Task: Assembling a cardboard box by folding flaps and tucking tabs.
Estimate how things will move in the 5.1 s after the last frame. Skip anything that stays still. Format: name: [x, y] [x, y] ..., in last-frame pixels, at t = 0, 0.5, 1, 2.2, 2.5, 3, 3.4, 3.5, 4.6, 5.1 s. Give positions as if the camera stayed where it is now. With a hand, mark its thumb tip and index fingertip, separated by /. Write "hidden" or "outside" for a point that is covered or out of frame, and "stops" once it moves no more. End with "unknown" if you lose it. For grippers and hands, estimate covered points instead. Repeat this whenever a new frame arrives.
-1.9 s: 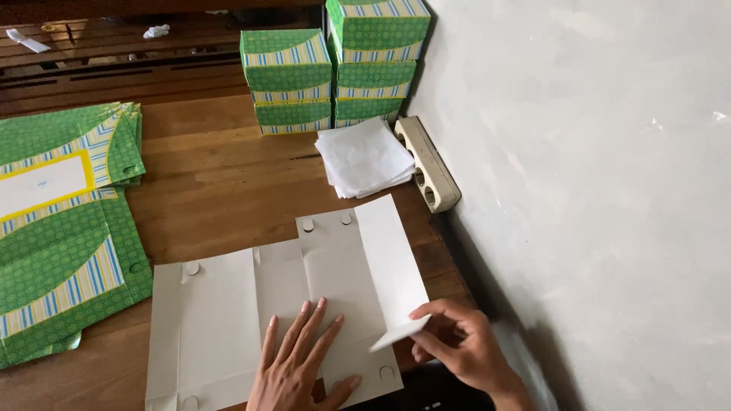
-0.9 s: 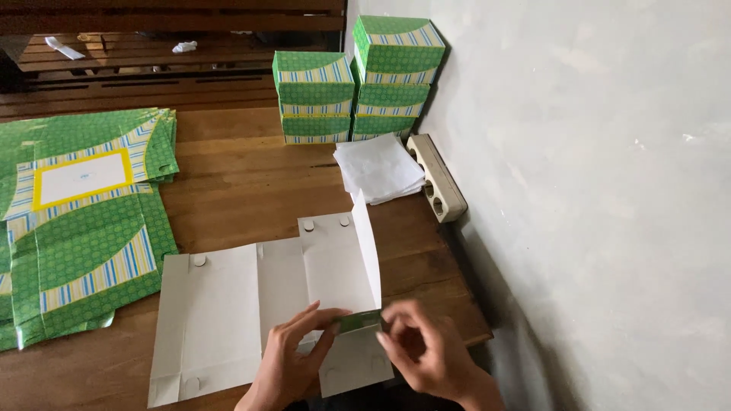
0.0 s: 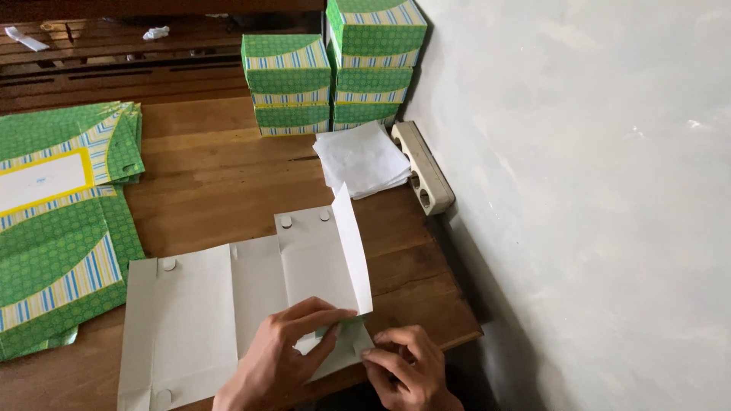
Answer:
green and white folding cardboard box: [256, 299] [248, 300] [253, 305] [256, 307] [253, 309] [250, 308] [251, 309] [250, 309] [251, 316] [250, 317]
left hand: [340, 329]/[356, 316] [328, 328]/[349, 315] [329, 331]/[355, 320] [336, 339]/[358, 320] [340, 340]/[358, 323] [342, 343]/[358, 326] [343, 342]/[359, 330] [343, 344]/[357, 330] [346, 342]/[351, 337] [355, 353]/[356, 337]
right hand: [368, 349]/[365, 352] [362, 338]/[362, 343] [371, 334]/[369, 341] [380, 332]/[374, 337] [370, 334]/[368, 331] [368, 335]/[364, 336] [369, 339]/[365, 339] [369, 341]/[364, 341] stops

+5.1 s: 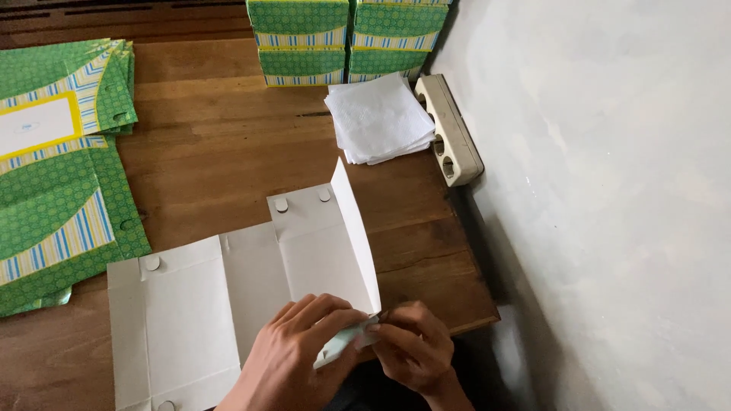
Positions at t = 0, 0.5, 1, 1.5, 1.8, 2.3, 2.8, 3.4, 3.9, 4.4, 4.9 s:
green and white folding cardboard box: [250, 292] [248, 293] [243, 293] [246, 294] [246, 294] [242, 300] [253, 304] [289, 284] [281, 275] [301, 266] [282, 262]
left hand: [363, 338]/[366, 320] [375, 351]/[367, 322] [360, 344]/[360, 327] [358, 339]/[365, 330] [361, 337]/[363, 335] [362, 357]/[374, 342] [318, 385]/[343, 381] [211, 337]/[219, 297] [199, 352]/[195, 305] [188, 256]/[194, 216] [211, 332]/[218, 311]
right hand: [373, 325]/[372, 327] [371, 333]/[383, 328] [373, 331]/[379, 327] [375, 331]/[391, 319] [375, 331]/[372, 307] [356, 233]/[355, 200] [381, 266]/[373, 253] [339, 383]/[333, 365] [280, 410]/[272, 361] [250, 403]/[239, 311] [273, 383]/[254, 331]

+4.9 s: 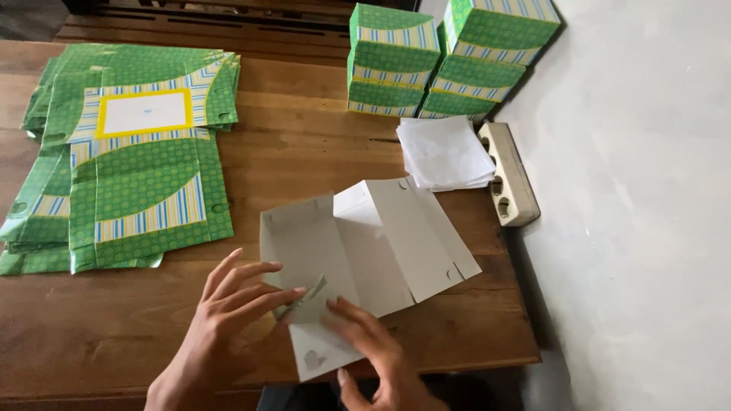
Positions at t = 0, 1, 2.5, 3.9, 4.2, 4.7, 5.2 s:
green and white folding cardboard box: [360, 263] [336, 249] [335, 236] [335, 236] [333, 234] [334, 234] [330, 252]
left hand: [290, 314]/[302, 295] [283, 310]/[284, 301] [287, 317]/[292, 311] [285, 336]/[292, 318] [283, 324]/[283, 322] [279, 320]/[283, 325] [245, 326]/[268, 315]
right hand: [337, 371]/[326, 320] [297, 338]/[291, 331] [299, 313]/[304, 319] [297, 327]/[303, 307] [305, 320]/[301, 303] [293, 320]/[295, 317] [348, 322]/[348, 289]

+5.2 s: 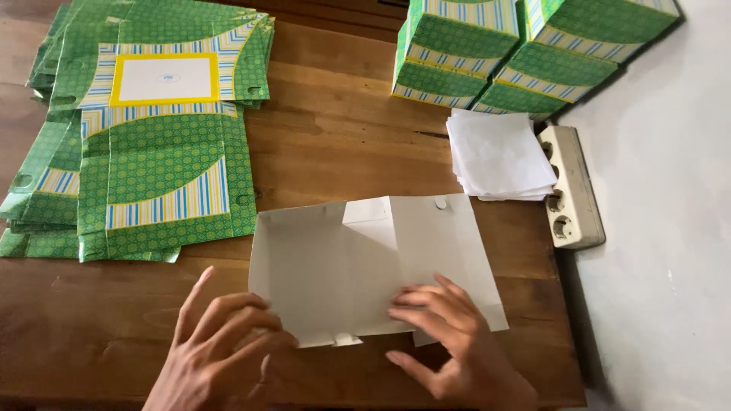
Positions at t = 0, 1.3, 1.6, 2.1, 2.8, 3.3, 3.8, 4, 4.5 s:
green and white folding cardboard box: [371, 272] [392, 309] [377, 302] [366, 292] [373, 296] [365, 293] stops
left hand: [271, 349]/[298, 342] outside [351, 405]/outside [349, 387]/[350, 382] [352, 377]/[348, 387] [333, 372]/[341, 384] [324, 386]/[346, 388] [326, 380]/[343, 385] [332, 379]/[340, 385]
right hand: [387, 356]/[389, 317] [402, 369]/[412, 370] [368, 376]/[371, 378] [360, 376]/[354, 378] [405, 396]/[379, 342] [365, 370]/[364, 356] [366, 360]/[367, 349] [365, 362]/[362, 353] [367, 367]/[362, 358]

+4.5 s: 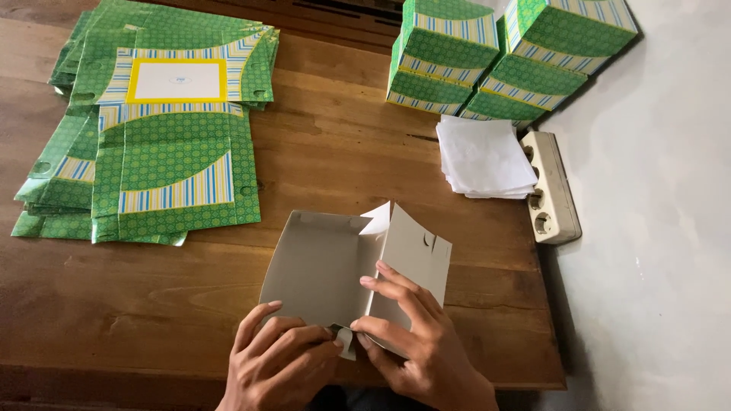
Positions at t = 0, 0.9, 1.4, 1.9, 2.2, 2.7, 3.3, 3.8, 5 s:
green and white folding cardboard box: [356, 269] [353, 268] [346, 271] [346, 275] [344, 276] [348, 278] [357, 302] [358, 279] [405, 260]
left hand: [327, 344]/[334, 351] [318, 343]/[336, 350] [317, 342]/[329, 349] [316, 348]/[331, 335] [319, 346]/[332, 339] [317, 343]/[321, 344] [300, 310]/[302, 307] [353, 218]/[359, 225] [388, 330]/[401, 312]
right hand: [359, 333]/[355, 326] [356, 337]/[349, 332] [347, 347]/[339, 340] [335, 356]/[341, 344] [333, 356]/[340, 348] [342, 357]/[341, 343] [401, 307]/[400, 305] [441, 331]/[409, 313] [462, 314]/[465, 315]

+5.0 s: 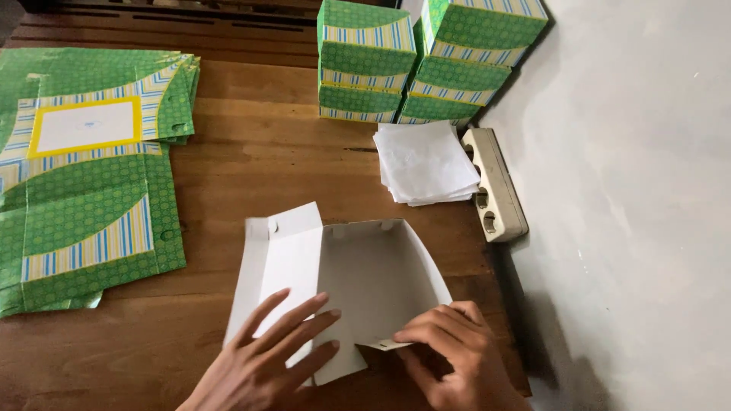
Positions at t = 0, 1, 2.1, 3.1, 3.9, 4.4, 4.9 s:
left hand: [322, 370]/[335, 348] [362, 340]/[373, 332] [361, 356]/[376, 336] [364, 360]/[365, 345] [360, 354]/[364, 348] [359, 360]/[366, 346] [362, 370]/[368, 355]
right hand: [396, 344]/[400, 344] [384, 362]/[388, 371] [382, 354]/[383, 369] [382, 358]/[377, 363] [382, 358]/[378, 363] [386, 355]/[376, 358] [385, 362]/[388, 348]

